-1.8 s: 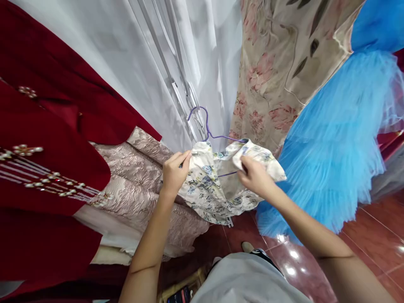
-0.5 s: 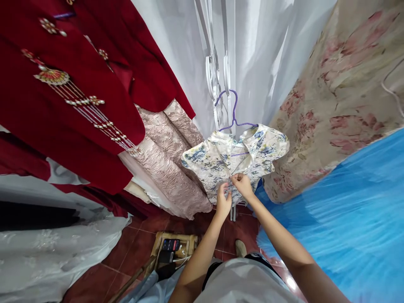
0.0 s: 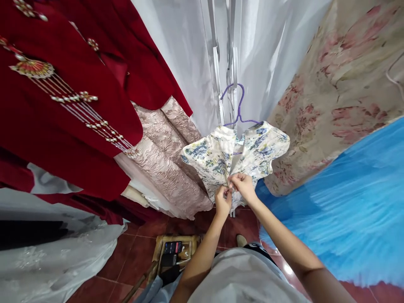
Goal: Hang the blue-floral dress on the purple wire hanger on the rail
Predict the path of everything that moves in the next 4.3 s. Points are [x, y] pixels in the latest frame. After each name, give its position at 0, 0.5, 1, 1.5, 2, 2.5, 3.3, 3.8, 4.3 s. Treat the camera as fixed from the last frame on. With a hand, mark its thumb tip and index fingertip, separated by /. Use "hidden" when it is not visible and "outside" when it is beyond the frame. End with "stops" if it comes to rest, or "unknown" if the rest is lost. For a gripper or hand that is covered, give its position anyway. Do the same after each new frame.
blue-floral dress: [231, 164] [229, 177] [232, 174] [231, 164] [226, 199] [228, 229] [206, 187] [204, 182] [233, 179]
left hand: [230, 192]/[231, 194] [225, 194]/[226, 191] [231, 139]/[232, 144] [169, 147]/[170, 149] [207, 189]/[210, 194] [223, 219]/[224, 221] [178, 153]/[174, 160] [214, 138]/[210, 132] [207, 145]/[202, 146]
right hand: [230, 176]/[231, 182] [232, 144]/[231, 150] [232, 150]/[235, 159] [216, 188]/[219, 191] [222, 210]/[224, 201] [235, 202]/[234, 205] [233, 161]/[236, 165] [225, 168]/[225, 171] [287, 148]/[284, 149]

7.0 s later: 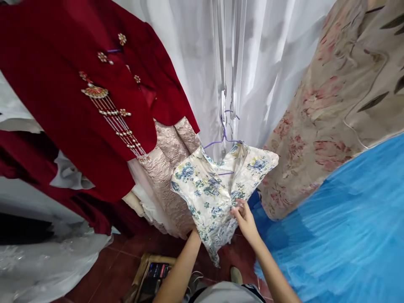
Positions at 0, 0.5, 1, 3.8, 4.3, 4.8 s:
blue-floral dress: [220, 194] [225, 188] [223, 181] [200, 241] [199, 215] [194, 188]
right hand: [233, 208]/[234, 202] [226, 186]/[229, 193] [214, 201]/[218, 208] [209, 223]/[212, 225] [206, 187]/[210, 191] unknown

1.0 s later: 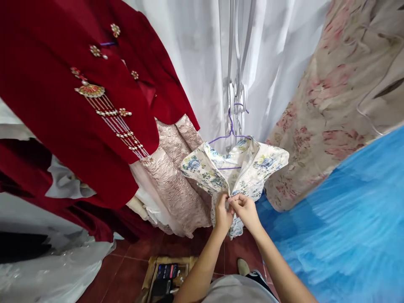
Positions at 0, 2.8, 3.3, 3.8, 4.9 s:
blue-floral dress: [232, 177] [214, 239] [210, 213] [202, 186] [218, 182]
left hand: [231, 203]/[232, 201] [217, 219]/[207, 208] [188, 185]/[186, 187] [171, 151]/[168, 147] [201, 143]/[198, 130]
right hand: [227, 198]/[231, 205] [221, 220]/[223, 222] [214, 184]/[218, 188] unknown

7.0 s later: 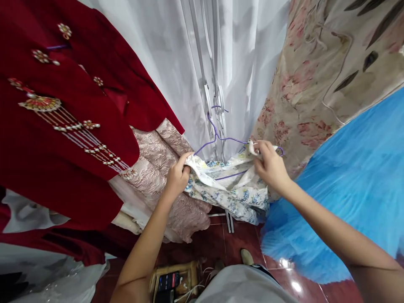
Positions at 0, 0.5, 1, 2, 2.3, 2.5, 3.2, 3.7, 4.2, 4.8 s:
blue-floral dress: [229, 187] [221, 187] [218, 176] [218, 175] [213, 176] [211, 181] [222, 185] [223, 180] [207, 176] [215, 234]
left hand: [187, 167]/[194, 154] [190, 157]/[194, 145] [215, 182]/[216, 171] [220, 197]/[221, 196] [219, 202]/[219, 207] [224, 207]/[223, 213] [211, 154]/[213, 159] [213, 153]/[213, 155] [150, 140]/[152, 140] [212, 221]/[213, 222]
right hand: [259, 160]/[252, 153] [250, 158]/[251, 145] [226, 176]/[226, 176] [219, 196]/[220, 201] [215, 178]/[217, 184] [212, 150]/[218, 160] [216, 159]/[219, 166] [217, 157]/[222, 164] [219, 193]/[220, 197] [210, 210]/[202, 216]

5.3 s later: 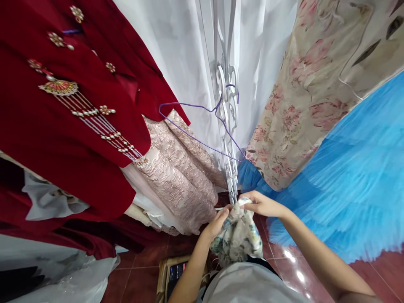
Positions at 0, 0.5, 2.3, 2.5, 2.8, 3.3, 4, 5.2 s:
blue-floral dress: [239, 236] [255, 192] [240, 197] [225, 214] [226, 190] [227, 174] [226, 171] [241, 175]
purple wire hanger: [207, 123] [207, 123] hidden hidden hidden [233, 132] [236, 127] [236, 127]
left hand: [230, 208]/[237, 215] [229, 215]/[222, 213] unknown
right hand: [240, 209]/[242, 213] [262, 140]/[259, 142] [269, 204]/[232, 205] [254, 235]/[228, 217] [265, 203]/[256, 203] [240, 191]/[237, 192] [226, 202]/[233, 210] [238, 141]/[241, 147]

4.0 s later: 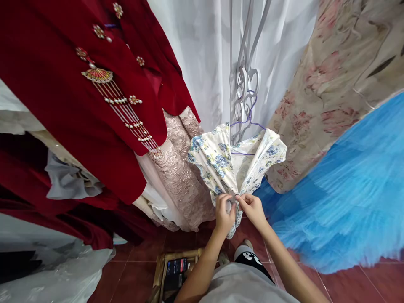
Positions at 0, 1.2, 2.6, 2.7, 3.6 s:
blue-floral dress: [235, 168] [253, 171] [231, 186] [232, 191] [259, 212]
left hand: [232, 204]/[229, 198] [248, 135]/[251, 135] [184, 168]/[187, 170] [194, 174]/[199, 176] [231, 225]/[225, 224]
right hand: [235, 197]/[240, 207] [253, 139]/[255, 145] [243, 189]/[247, 197] [239, 194]/[245, 201] [279, 191]/[272, 192]

